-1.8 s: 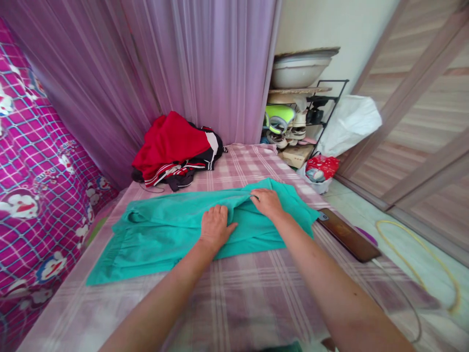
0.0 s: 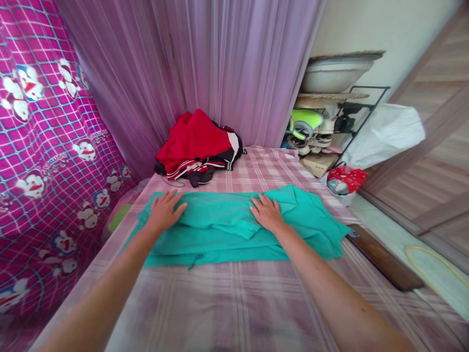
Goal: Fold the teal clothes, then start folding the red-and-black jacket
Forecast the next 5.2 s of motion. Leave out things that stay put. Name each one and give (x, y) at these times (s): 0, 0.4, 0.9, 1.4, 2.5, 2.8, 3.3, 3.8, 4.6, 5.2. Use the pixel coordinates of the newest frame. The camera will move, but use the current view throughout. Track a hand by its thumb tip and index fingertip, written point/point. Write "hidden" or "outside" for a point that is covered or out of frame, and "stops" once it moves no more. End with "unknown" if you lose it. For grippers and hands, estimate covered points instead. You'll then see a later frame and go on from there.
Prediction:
teal trousers: (227, 227) (228, 228) (228, 227) (229, 226) (227, 218) (225, 218) (227, 215) (237, 234) (240, 231) (231, 226)
left hand: (186, 205)/(185, 196) (177, 216)/(176, 207) (214, 230)/(217, 224) (215, 236)/(218, 227) (250, 236)/(249, 238) (250, 237)/(249, 238) (248, 235)/(247, 239) (245, 227)/(244, 232) (238, 234)/(239, 234) (180, 202)/(170, 195)
right hand: (251, 206)/(252, 198) (235, 221)/(234, 207) (249, 228)/(248, 229) (253, 237)/(252, 241) (283, 184)/(285, 186) (285, 190)/(284, 191) (275, 199)/(279, 206) (284, 185)/(284, 188) (284, 200)/(285, 198) (291, 211)/(290, 211)

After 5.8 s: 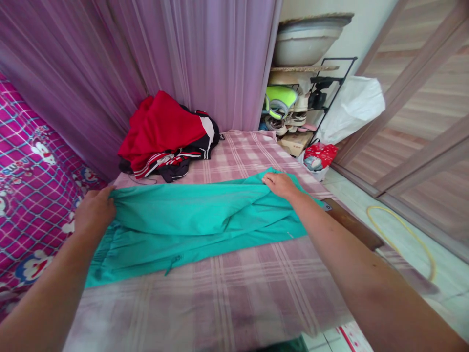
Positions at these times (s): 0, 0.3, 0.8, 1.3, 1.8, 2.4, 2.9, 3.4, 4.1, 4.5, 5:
teal trousers: (213, 222) (212, 220) (211, 224) (211, 224) (208, 220) (212, 221) (210, 216) (206, 212) (195, 223) (195, 223) (209, 227)
left hand: (112, 195)/(112, 186) (158, 199)/(158, 190) (208, 184)/(210, 184) (204, 182)/(204, 182) (227, 220)/(222, 206) (206, 199)/(211, 191) (196, 177)/(200, 171) (224, 228)/(226, 225) (234, 219)/(223, 197) (235, 220)/(224, 198) (193, 185)/(194, 184)
right hand: (263, 179)/(261, 182) (259, 185)/(258, 183) (270, 170)/(272, 163) (271, 170)/(273, 164) (255, 188)/(245, 182) (259, 191)/(254, 181) (264, 165)/(258, 166) (270, 184)/(262, 186) (251, 182)/(251, 174) (230, 181)/(231, 175) (266, 171)/(265, 171)

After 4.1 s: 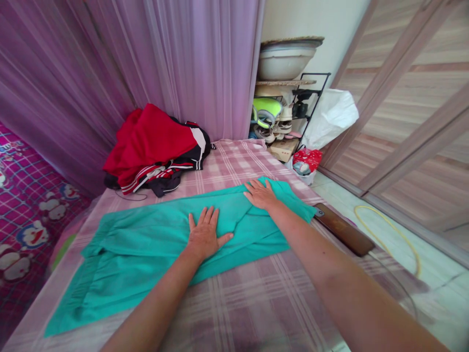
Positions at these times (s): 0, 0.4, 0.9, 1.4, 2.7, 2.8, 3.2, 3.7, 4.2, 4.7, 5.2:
teal trousers: (191, 240) (191, 240) (205, 242) (208, 235) (214, 224) (214, 224) (214, 221) (211, 231) (210, 238) (210, 237) (206, 228)
left hand: (231, 232)/(219, 210) (233, 233)/(220, 211) (188, 198)/(188, 197) (175, 196)/(173, 200) (218, 235)/(225, 219) (217, 234)/(225, 220) (218, 234)/(225, 219) (207, 214)/(206, 205) (160, 215)/(155, 207) (160, 214)/(153, 206) (233, 244)/(222, 233)
right hand: (246, 192)/(246, 184) (225, 192)/(226, 186) (260, 180)/(259, 180) (262, 177)/(263, 177) (262, 160)/(256, 166) (259, 165)/(257, 169) (230, 170)/(229, 176) (230, 180)/(228, 184) (231, 181)/(230, 183) (230, 178)/(227, 181) (238, 176)/(236, 176)

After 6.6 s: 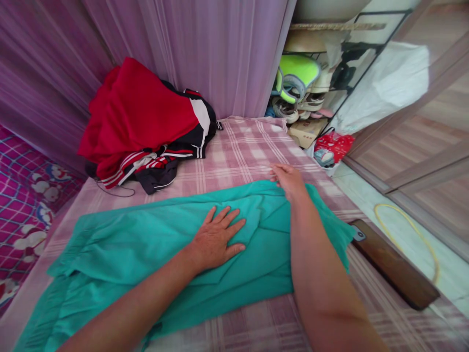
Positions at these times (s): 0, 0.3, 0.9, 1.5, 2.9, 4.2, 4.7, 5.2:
teal trousers: (194, 256) (195, 255) (195, 256) (200, 259) (207, 256) (202, 256) (204, 257) (207, 249)
left hand: (245, 251)/(246, 223) (245, 248)/(246, 222) (246, 249)/(246, 222) (231, 231)/(228, 210) (139, 217)/(126, 207) (153, 217)/(144, 204) stops
right hand: (269, 167)/(268, 168) (277, 179)/(285, 177) (277, 160)/(276, 154) (248, 176)/(247, 173) (250, 181)/(249, 179) (242, 190)/(244, 181) (256, 187)/(257, 179) (233, 189)/(232, 176)

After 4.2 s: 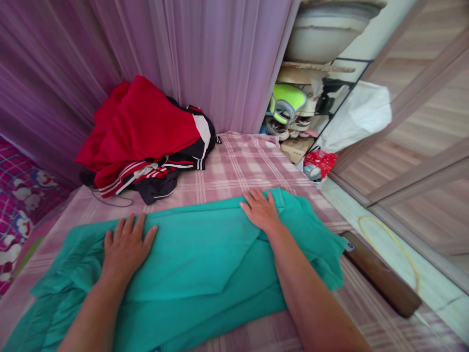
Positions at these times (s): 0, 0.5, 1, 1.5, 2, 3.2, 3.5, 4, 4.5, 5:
teal trousers: (202, 269) (203, 270) (206, 262) (205, 261) (208, 262) (197, 273) stops
right hand: (242, 202)/(243, 193) (254, 199)/(255, 191) (234, 200)/(232, 188) (215, 219)/(213, 209) (220, 216)/(215, 210) (203, 229)/(197, 226) (236, 211)/(229, 211) (249, 207)/(242, 206) (249, 207)/(242, 206) (222, 215)/(216, 215)

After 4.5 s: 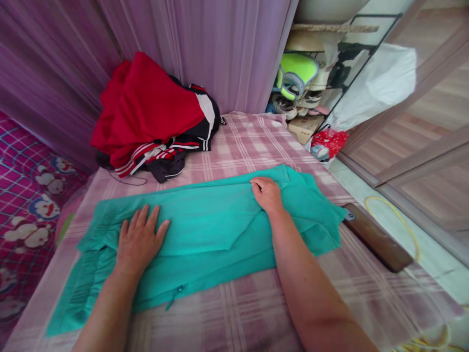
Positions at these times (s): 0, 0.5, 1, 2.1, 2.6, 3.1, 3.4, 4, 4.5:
teal trousers: (209, 237) (208, 237) (208, 234) (211, 237) (214, 236) (213, 237) (211, 233) (211, 231) (217, 224)
left hand: (165, 222)/(156, 207) (167, 222)/(157, 208) (168, 222)/(158, 208) (136, 208)/(134, 201) (125, 207)/(98, 201) (124, 207)/(97, 202) (113, 195)/(86, 177) (122, 195)/(93, 188) (128, 188)/(103, 177)
right hand: (254, 183)/(247, 184) (228, 191)/(222, 191) (205, 208)/(198, 199) (240, 188)/(238, 182) (239, 187)/(237, 183) (239, 188)/(237, 183) (239, 187)/(237, 182) (279, 169)/(288, 167) (277, 160)/(283, 151)

